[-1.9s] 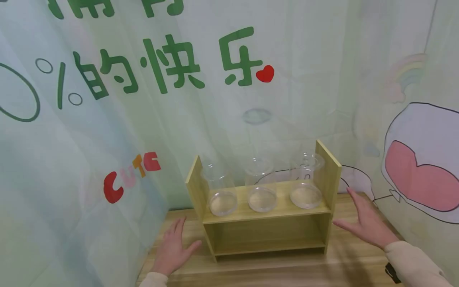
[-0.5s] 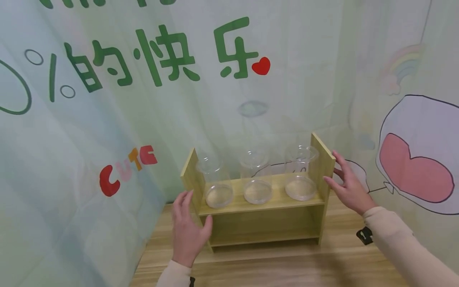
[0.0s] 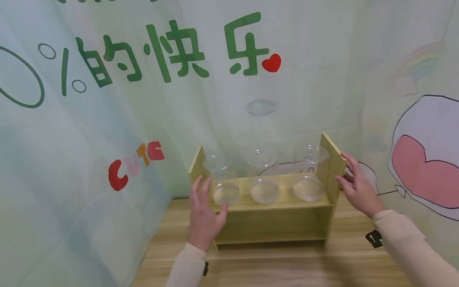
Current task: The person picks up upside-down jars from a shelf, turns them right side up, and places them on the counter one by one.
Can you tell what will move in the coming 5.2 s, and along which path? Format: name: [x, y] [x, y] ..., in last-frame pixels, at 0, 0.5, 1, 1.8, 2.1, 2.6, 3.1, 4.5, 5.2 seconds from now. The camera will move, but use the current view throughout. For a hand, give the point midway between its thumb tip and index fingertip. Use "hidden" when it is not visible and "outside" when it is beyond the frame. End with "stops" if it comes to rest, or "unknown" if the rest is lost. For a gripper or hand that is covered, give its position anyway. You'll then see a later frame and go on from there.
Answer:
clear plastic jar with lid: [221, 178] [221, 178] [221, 178] [221, 177] [221, 180] [223, 182] [222, 187] [238, 217] [245, 229]
left hand: [211, 189] [213, 182] [219, 171] [221, 171] [220, 172] [218, 175] [211, 180] [211, 210] [218, 223]
right hand: [328, 166] [327, 165] [327, 166] [328, 166] [328, 166] [327, 166] [328, 166] [330, 174] [309, 213]

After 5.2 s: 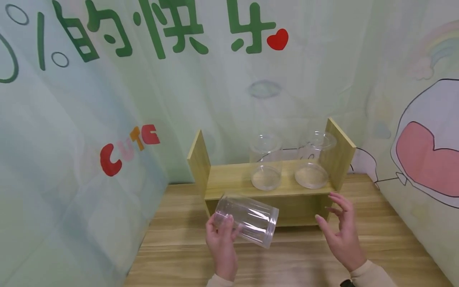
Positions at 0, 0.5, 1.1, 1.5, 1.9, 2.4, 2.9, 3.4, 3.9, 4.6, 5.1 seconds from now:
clear plastic jar with lid: [247, 219] [252, 224] [260, 228] [267, 232] [272, 233] [279, 234] [285, 234] [294, 234] [301, 236] [314, 239] [326, 240]
left hand: [218, 213] [224, 220] [230, 225] [237, 229] [240, 232] [251, 238] [256, 239] [244, 232] [228, 209] [199, 183] [192, 165]
right hand: [314, 204] [288, 230] [272, 241] [270, 240] [271, 241] [276, 238] [282, 235] [290, 234] [294, 235] [305, 235] [315, 238]

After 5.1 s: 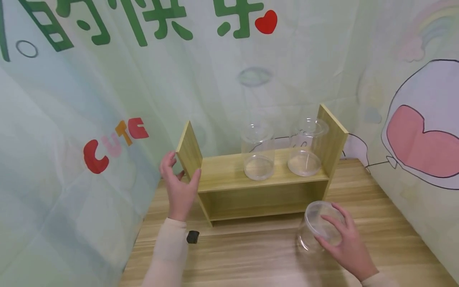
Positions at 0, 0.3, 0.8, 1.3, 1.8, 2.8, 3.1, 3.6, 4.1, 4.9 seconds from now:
clear plastic jar with lid: [319, 229] [328, 229] [335, 229] [340, 230] [338, 232] stops
left hand: [180, 160] [177, 156] [176, 153] [176, 152] [176, 153] stops
right hand: [308, 226] [317, 226] [325, 226] [329, 226] [327, 229] [327, 226] [326, 214] [296, 190] [276, 175] [258, 155]

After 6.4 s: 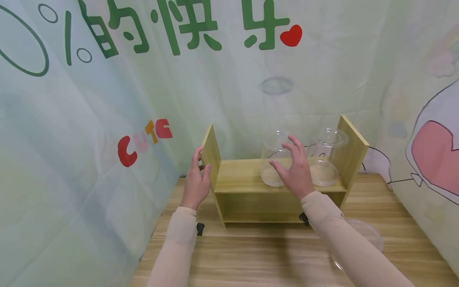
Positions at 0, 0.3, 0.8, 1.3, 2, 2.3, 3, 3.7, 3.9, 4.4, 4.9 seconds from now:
clear plastic jar with lid: [276, 159] [280, 160] [283, 160] [282, 166] [284, 177] [286, 180] [285, 189] [285, 202] [286, 204] [286, 213] [285, 214]
left hand: [199, 155] [199, 155] [200, 155] [199, 155] [199, 159] [199, 162] [205, 182] [234, 206] [242, 213] [256, 219] [255, 219]
right hand: [267, 154] [273, 155] [282, 156] [285, 164] [292, 176] [294, 179] [301, 187] [300, 198] [301, 201] [300, 209] [298, 212]

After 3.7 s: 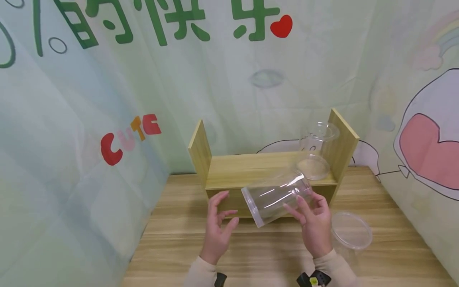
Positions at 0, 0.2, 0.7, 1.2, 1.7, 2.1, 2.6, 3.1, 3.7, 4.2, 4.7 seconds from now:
clear plastic jar with lid: [277, 198] [278, 200] [278, 208] [276, 210] [270, 211] [260, 215] [249, 220] [239, 225] [230, 233] [225, 234] [223, 235]
left hand: [224, 204] [233, 211] [247, 217] [247, 216] [243, 214] [235, 213] [233, 216] [231, 220] [227, 225] [224, 226] [222, 228]
right hand: [292, 194] [293, 197] [292, 205] [290, 207] [285, 209] [290, 207] [293, 206] [297, 200] [299, 193] [301, 195] [303, 185]

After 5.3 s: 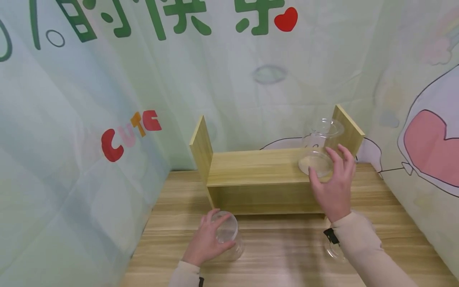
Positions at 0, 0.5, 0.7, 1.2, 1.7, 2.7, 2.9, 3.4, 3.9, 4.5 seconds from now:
clear plastic jar with lid: [321, 148] [321, 148] [321, 148] [321, 148] [321, 148] [320, 149] [320, 149] [319, 152] [317, 157] [316, 166]
left hand: [225, 227] [227, 227] [224, 218] [198, 175] [195, 150] [191, 152] stops
right hand: [307, 159] [307, 152] [308, 151] [308, 148] [311, 145] [306, 141] [308, 143] [310, 144] [314, 150] [320, 162]

